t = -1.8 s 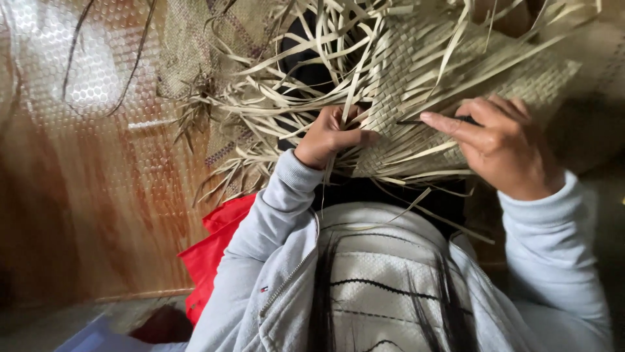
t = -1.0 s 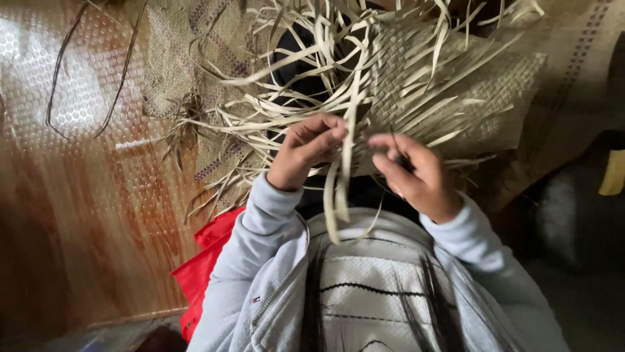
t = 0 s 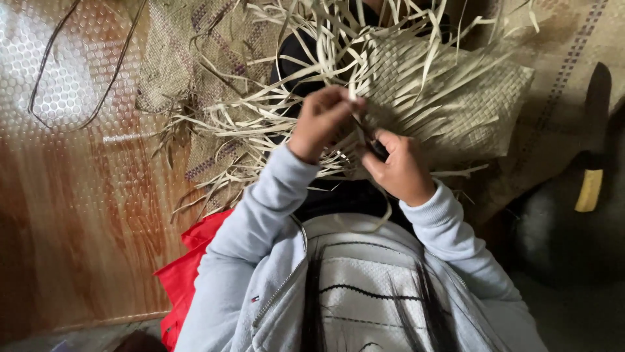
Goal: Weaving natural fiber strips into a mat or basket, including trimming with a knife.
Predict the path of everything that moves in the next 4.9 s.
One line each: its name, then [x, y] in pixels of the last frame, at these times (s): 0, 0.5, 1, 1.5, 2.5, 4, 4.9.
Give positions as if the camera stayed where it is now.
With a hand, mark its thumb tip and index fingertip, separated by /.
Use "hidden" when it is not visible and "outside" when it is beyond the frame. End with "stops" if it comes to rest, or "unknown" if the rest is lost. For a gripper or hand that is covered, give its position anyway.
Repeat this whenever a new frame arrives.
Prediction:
half-woven straw basket with loose strips: [425, 96] [424, 101] [416, 81] [398, 78] [396, 80] [422, 84] [429, 87]
thin black weaving hook: [372, 143] [406, 138] [438, 167] [441, 177] outside [477, 186] [473, 193]
kitchen knife with yellow handle: [594, 139] [594, 139] [594, 139] [594, 139] [612, 115] [455, 171] [454, 184]
short fiber strip offcut: hidden hidden hidden hidden [500, 193] [458, 230] [461, 237]
left hand: [355, 104]/[354, 101] [248, 101]/[259, 103] [355, 61]/[361, 68] [412, 168]/[413, 157] [448, 157]/[451, 148] [431, 168]/[421, 159] [427, 155]/[424, 166]
right hand: [362, 148]/[367, 154] [385, 148]/[388, 153] [406, 166]/[410, 171] [416, 175]/[417, 181] [593, 125]/[598, 129] [443, 185]/[443, 196] [438, 197]/[455, 218]

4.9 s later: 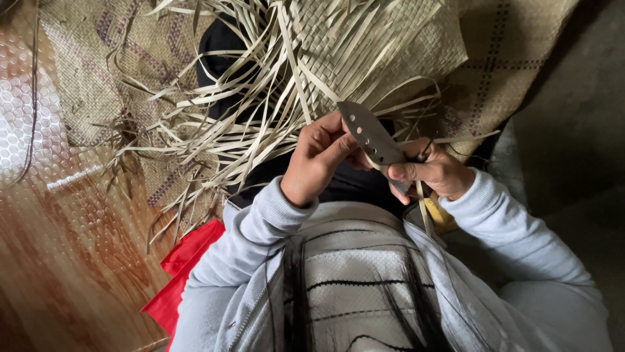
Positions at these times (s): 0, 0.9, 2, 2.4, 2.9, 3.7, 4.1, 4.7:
half-woven straw basket with loose strips: [363, 47] [369, 50] [378, 45] [378, 45] [389, 60] [388, 74] [392, 77] [394, 79]
thin black weaving hook: [423, 155] [414, 149] hidden hidden [360, 128] [358, 121] [368, 123] [353, 124]
kitchen knife with yellow handle: [391, 158] [379, 137] [599, 1] [565, 38] [562, 54] hidden hidden hidden
short fiber strip offcut: [422, 203] [393, 191] [69, 303] [120, 277] stops
left hand: [362, 131]/[362, 143] [354, 132]/[357, 139] [112, 228]/[104, 236] [282, 157]/[277, 134] [307, 91]/[314, 84] [326, 112]/[311, 96] [320, 118]/[303, 97] [323, 133]/[313, 118]
right hand: [389, 170]/[411, 186] [370, 154]/[381, 169] [598, 31]/[611, 7] [556, 57]/[582, 30] [367, 134]/[350, 109] [365, 129]/[341, 111] [376, 135]/[343, 106] [361, 129]/[347, 117]

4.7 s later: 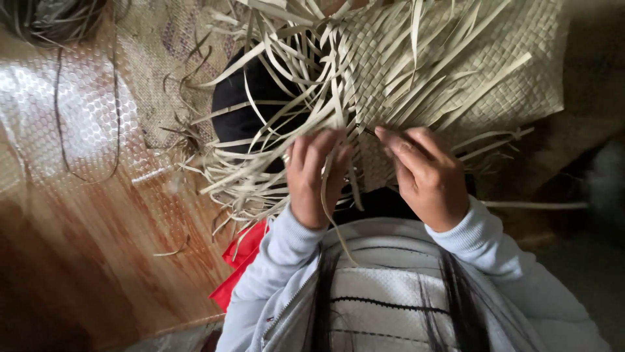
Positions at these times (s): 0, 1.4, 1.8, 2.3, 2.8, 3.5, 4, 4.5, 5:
half-woven straw basket with loose strips: [441, 78] [437, 68] [445, 67] [449, 66] [452, 65] [455, 64] [451, 61] [446, 59] [443, 51]
left hand: [352, 148]/[342, 133] [353, 133]/[353, 131] [353, 131]/[355, 128] [353, 126]/[354, 122] [347, 128]/[352, 123] [352, 122]/[354, 119] [367, 134]/[362, 121] [365, 122]/[349, 101] [356, 117]/[337, 121]
right hand: [394, 144]/[379, 132] [389, 148]/[374, 135] [389, 146]/[374, 134] [389, 145]/[374, 134] [387, 145]/[372, 133] [385, 143]/[370, 132] [388, 144]/[373, 131] [398, 148]/[374, 132] [402, 145]/[365, 128]

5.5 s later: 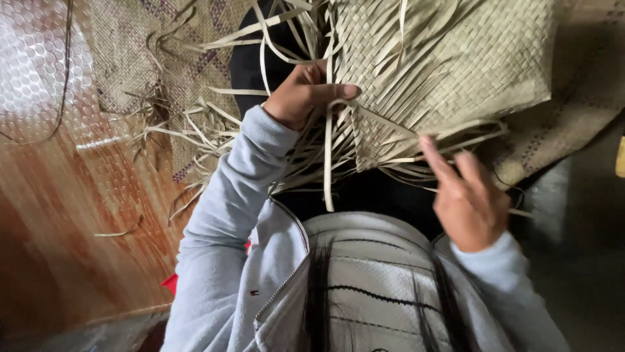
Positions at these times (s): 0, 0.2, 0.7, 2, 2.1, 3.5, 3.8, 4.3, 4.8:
half-woven straw basket with loose strips: [430, 61] [429, 60] [429, 61] [435, 59] [434, 66] [446, 65] [446, 61] [464, 69] [458, 72]
thin black weaving hook: hidden hidden [450, 191] hidden hidden [403, 127] [403, 127] [397, 124] [410, 141]
left hand: [350, 91]/[343, 91] [349, 91]/[346, 89] [353, 113]/[349, 98] [353, 96]/[356, 96] [361, 106]/[369, 104] [378, 115]/[361, 123] [369, 121]/[364, 108] [317, 135]/[333, 94] [396, 141]/[399, 129]
right hand: [452, 164]/[423, 137] [501, 190]/[467, 162] [496, 215]/[450, 183] outside/[590, 197] [523, 182]/[517, 170] [408, 138]/[388, 117] [404, 136]/[394, 118] [405, 136]/[395, 119] [391, 139]/[399, 118]

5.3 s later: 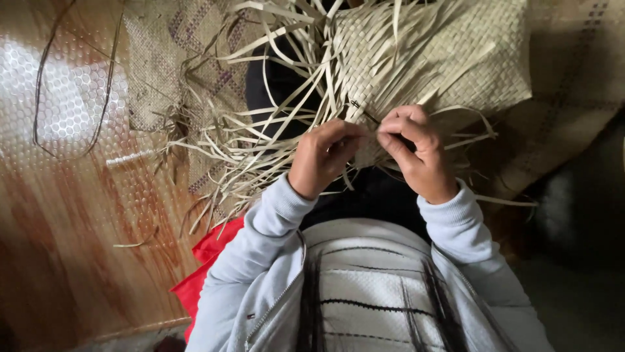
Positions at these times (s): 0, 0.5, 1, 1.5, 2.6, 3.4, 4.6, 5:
half-woven straw basket with loose strips: [422, 64] [422, 64] [422, 64] [422, 64] [422, 64] [436, 80] [414, 63] [419, 69]
thin black weaving hook: [385, 127] [389, 132] [384, 134] [384, 132] [385, 136] hidden hidden [497, 167]
left hand: [364, 139]/[365, 134] [350, 120]/[349, 122] [352, 119]/[348, 123] [352, 121]/[348, 125] [366, 123]/[352, 104] [364, 108]/[361, 123] [360, 111]/[361, 91] [358, 99]/[351, 109]
right hand: [378, 135]/[376, 135] [382, 130]/[379, 124] [377, 131]/[372, 124] [378, 131]/[372, 122] [390, 143]/[380, 130] [412, 154]/[384, 132] [506, 190]/[457, 159] [521, 197]/[493, 160]

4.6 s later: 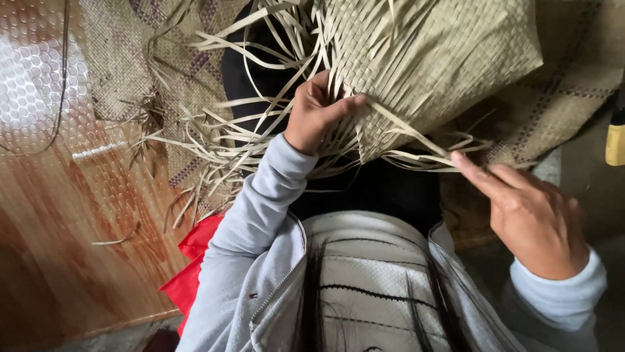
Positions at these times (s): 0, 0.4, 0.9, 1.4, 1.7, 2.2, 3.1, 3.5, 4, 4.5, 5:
half-woven straw basket with loose strips: [418, 54] [425, 61] [416, 55] [400, 51] [419, 57] [418, 63] [425, 70] [425, 75] [428, 66] [437, 60] [445, 63]
thin black weaving hook: hidden [496, 160] [586, 166] [594, 203] [529, 162] [432, 143] [416, 157] [388, 180] [422, 151] [426, 136] [401, 137]
left hand: [358, 105]/[359, 84] [356, 93]/[348, 103] [356, 89]/[354, 99] [343, 96]/[347, 76] [366, 125]/[373, 102] [375, 133]/[365, 125] [385, 133]/[378, 122] [380, 131]/[372, 121] [383, 133]/[375, 135] [390, 121]/[375, 125] [374, 101]/[366, 120]
right hand: [506, 183]/[457, 153] [520, 189]/[492, 153] [574, 160]/[570, 152] [553, 199]/[554, 185] [509, 159]/[504, 150] [388, 146]/[393, 148] [400, 132]/[399, 135] [391, 145]/[389, 148] [385, 146]/[391, 152] [405, 123]/[406, 129] [383, 131]/[396, 130]

